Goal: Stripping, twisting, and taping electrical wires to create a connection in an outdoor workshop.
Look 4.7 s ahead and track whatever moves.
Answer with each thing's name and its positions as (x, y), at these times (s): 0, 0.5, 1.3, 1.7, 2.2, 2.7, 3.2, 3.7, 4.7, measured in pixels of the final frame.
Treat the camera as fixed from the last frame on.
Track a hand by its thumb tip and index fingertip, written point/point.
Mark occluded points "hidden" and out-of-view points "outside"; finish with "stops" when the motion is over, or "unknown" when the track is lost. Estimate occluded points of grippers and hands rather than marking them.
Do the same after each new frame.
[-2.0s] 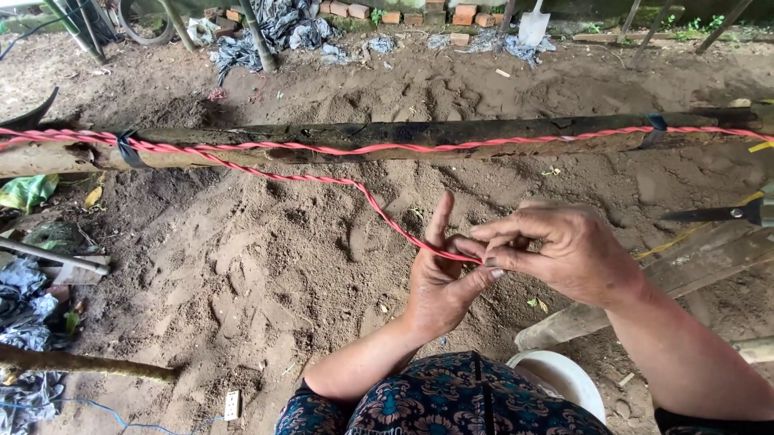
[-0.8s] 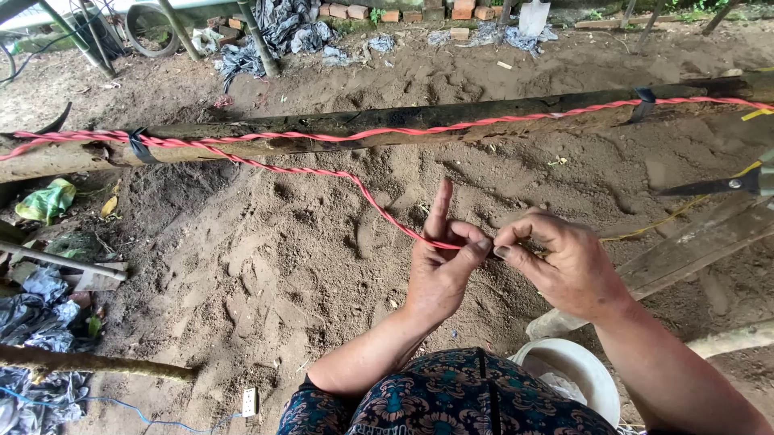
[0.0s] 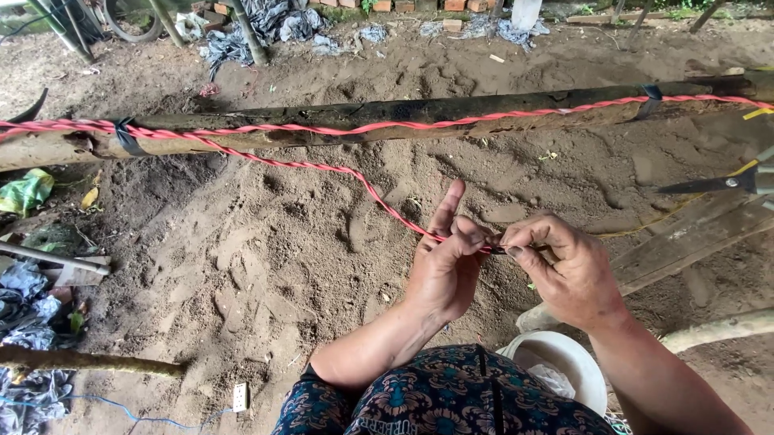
red twisted wire: (357, 173) (356, 170) (354, 169) (352, 176) (353, 159) (356, 171) (351, 174) (352, 162) (358, 156)
thin yellow wire: (665, 215) (664, 217) (666, 203) (659, 202) (640, 191) (652, 195) (667, 203) (662, 207) (635, 205)
left hand: (478, 242)/(456, 185) (484, 241)/(452, 181) (474, 241)/(466, 181) (472, 229)/(475, 185) (479, 242)/(464, 181) (483, 241)/(481, 227) (494, 252)/(482, 243) (479, 246)/(473, 236) (476, 248)/(471, 238)
right hand: (515, 249)/(514, 247) (505, 261)/(503, 266) (509, 250)/(491, 247) (489, 248)/(492, 248) (497, 228)/(491, 228) (508, 225)/(514, 226) (514, 235)/(516, 247) (522, 246)/(492, 239) (491, 238)/(505, 230)

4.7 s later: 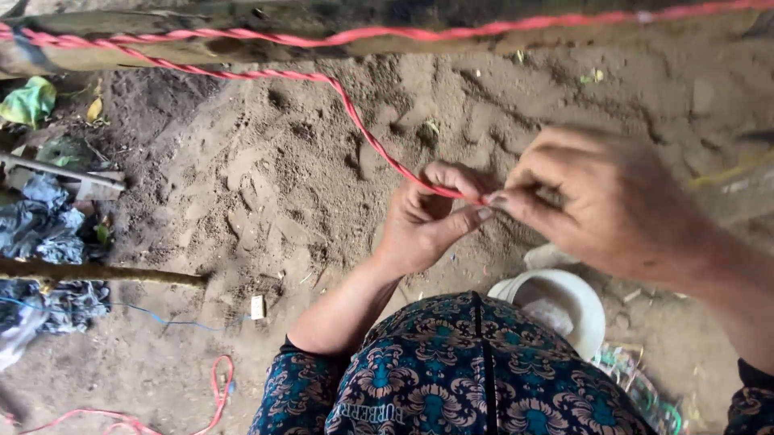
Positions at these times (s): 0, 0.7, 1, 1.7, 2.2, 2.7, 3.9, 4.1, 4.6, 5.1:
red twisted wire: (331, 81) (338, 106) (332, 131) (289, 192) (317, 155) (320, 153) (349, 203) (342, 190) (363, 221) (386, 244)
thin yellow wire: (723, 175) (701, 190) (733, 196) (656, 180) (658, 166) (725, 179) outside (742, 266) (712, 270) hidden
left hand: (481, 215)/(477, 202) (508, 228)/(504, 205) (499, 251)/(492, 239) (464, 295)/(456, 281) (463, 259)/(455, 242) (474, 263)/(462, 248) (498, 291)/(490, 259) (502, 287)/(497, 262) (505, 286)/(499, 249) (479, 288)/(459, 211)
right hand: (503, 201)/(524, 192) (531, 197)/(553, 217) (521, 277)/(528, 249) (467, 293)/(486, 294) (465, 288)/(462, 267) (487, 273)/(482, 271) (512, 271)/(538, 299) (500, 257)/(539, 277) (510, 242)/(521, 255) (520, 307)/(473, 292)

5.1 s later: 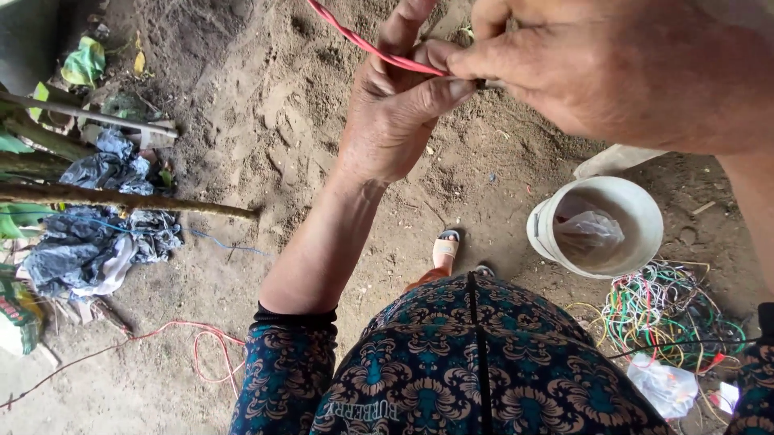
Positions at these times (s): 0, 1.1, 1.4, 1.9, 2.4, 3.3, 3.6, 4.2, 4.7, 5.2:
red twisted wire: (351, 35) (381, 59) (405, 67) (371, 102) (398, 106) outside outside outside outside outside
left hand: (462, 93)/(436, 2) (462, 122)/(416, 17) (474, 118)/(443, 25) (448, 136)/(426, 73) (441, 131)/(443, 120) (454, 100)/outside (451, 63)/outside (450, 76)/(451, 55) (440, 87)/(457, 2) (429, 107)/outside
right hand: (496, 84)/(450, 85) (498, 105)/(493, 93) (503, 106)/(486, 94) (463, 147)/(456, 136) (484, 141)/(464, 132) (474, 77)/(492, 83) (530, 78)/(540, 78) (466, 73)/(481, 63) (483, 102)/(498, 74) (489, 84)/(495, 81)

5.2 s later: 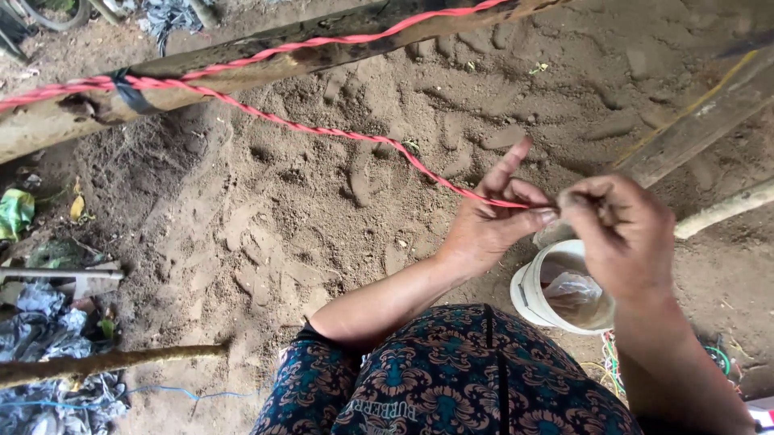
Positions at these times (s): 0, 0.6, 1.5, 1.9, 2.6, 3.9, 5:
red twisted wire: (392, 141) (394, 136) (399, 134) (400, 146) (425, 143) (430, 131) (449, 127)
thin yellow wire: (683, 114) (694, 109) (726, 100) (714, 120) (766, 108) (727, 113) (708, 116)
left hand: (544, 218)/(533, 144) (544, 202)/(542, 182) (542, 194)/(528, 128) (542, 213)/(517, 134) (545, 211)/(509, 133) (543, 202)/(516, 150) (525, 203)/(493, 138)
right hand: (567, 195)/(575, 193) (570, 203)/(591, 190) (573, 194)/(577, 190) (574, 197)/(573, 211) (570, 222)/(560, 219) (593, 206)/(614, 161) (562, 191)/(572, 181)

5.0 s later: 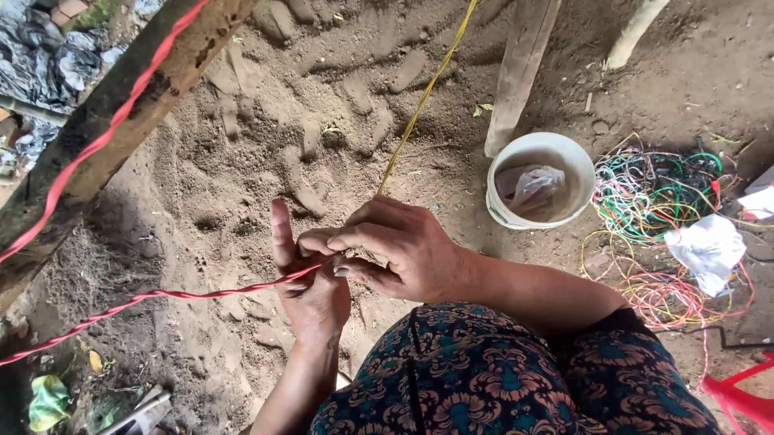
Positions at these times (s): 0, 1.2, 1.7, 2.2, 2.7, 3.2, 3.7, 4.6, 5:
red twisted wire: (157, 294) (155, 298) (165, 291) (167, 288) (142, 290) (129, 289) (131, 288) (128, 294) (133, 301)
thin yellow wire: (429, 92) (383, 98) (355, 104) (354, 113) (337, 126) (318, 147) (299, 188) (282, 199) (303, 191)
left hand: (333, 265)/(274, 208) (341, 272)/(320, 230) (347, 274)/(326, 266) (339, 273)/(324, 256) (302, 269)/(306, 258) (303, 275)/(299, 268) (293, 301)/(295, 296) (288, 291)/(282, 290) (282, 316)/(282, 319)
right hand: (332, 263)/(334, 247) (347, 263)/(341, 266) (334, 268)/(330, 270) (337, 262)/(336, 256) (314, 261)/(308, 246) (299, 272)/(296, 272) (302, 283)/(308, 278) (274, 296)/(291, 279) (309, 295)/(321, 287)

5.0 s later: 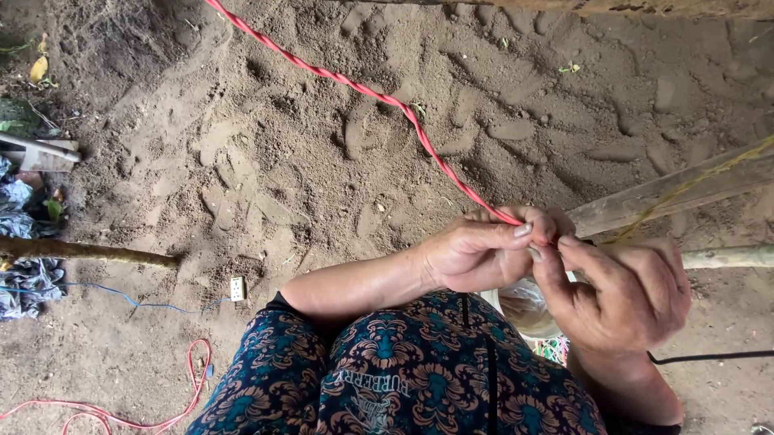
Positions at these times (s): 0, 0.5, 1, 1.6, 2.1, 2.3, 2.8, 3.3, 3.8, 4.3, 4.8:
red twisted wire: (405, 109) (405, 107) (405, 99) (414, 87) (412, 89) (410, 95) (409, 101) (413, 99) (412, 93) (413, 96) (416, 82)
thin yellow wire: (689, 185) (689, 181) (686, 172) (756, 142) (754, 152) (768, 146) (769, 151) outside (770, 147) outside (759, 156)
left hand: (528, 237)/(541, 241) (532, 234)/(553, 236) (534, 223)/(560, 222) (539, 205)/(576, 185) (546, 220)/(558, 166) (545, 224)/(561, 179) (548, 224)/(562, 213) (545, 216)/(555, 209) (542, 213)/(557, 209) (542, 211)/(559, 211) (541, 202)/(561, 195)
right hand: (539, 239)/(566, 245) (555, 250)/(571, 239) (556, 240)/(578, 228) (592, 228)/(592, 209) (573, 238)/(603, 194) (589, 242)/(589, 211) (584, 245)/(594, 219) (584, 246)/(582, 223) (574, 244)/(585, 212) (580, 239)/(581, 220) (591, 240)/(622, 198)

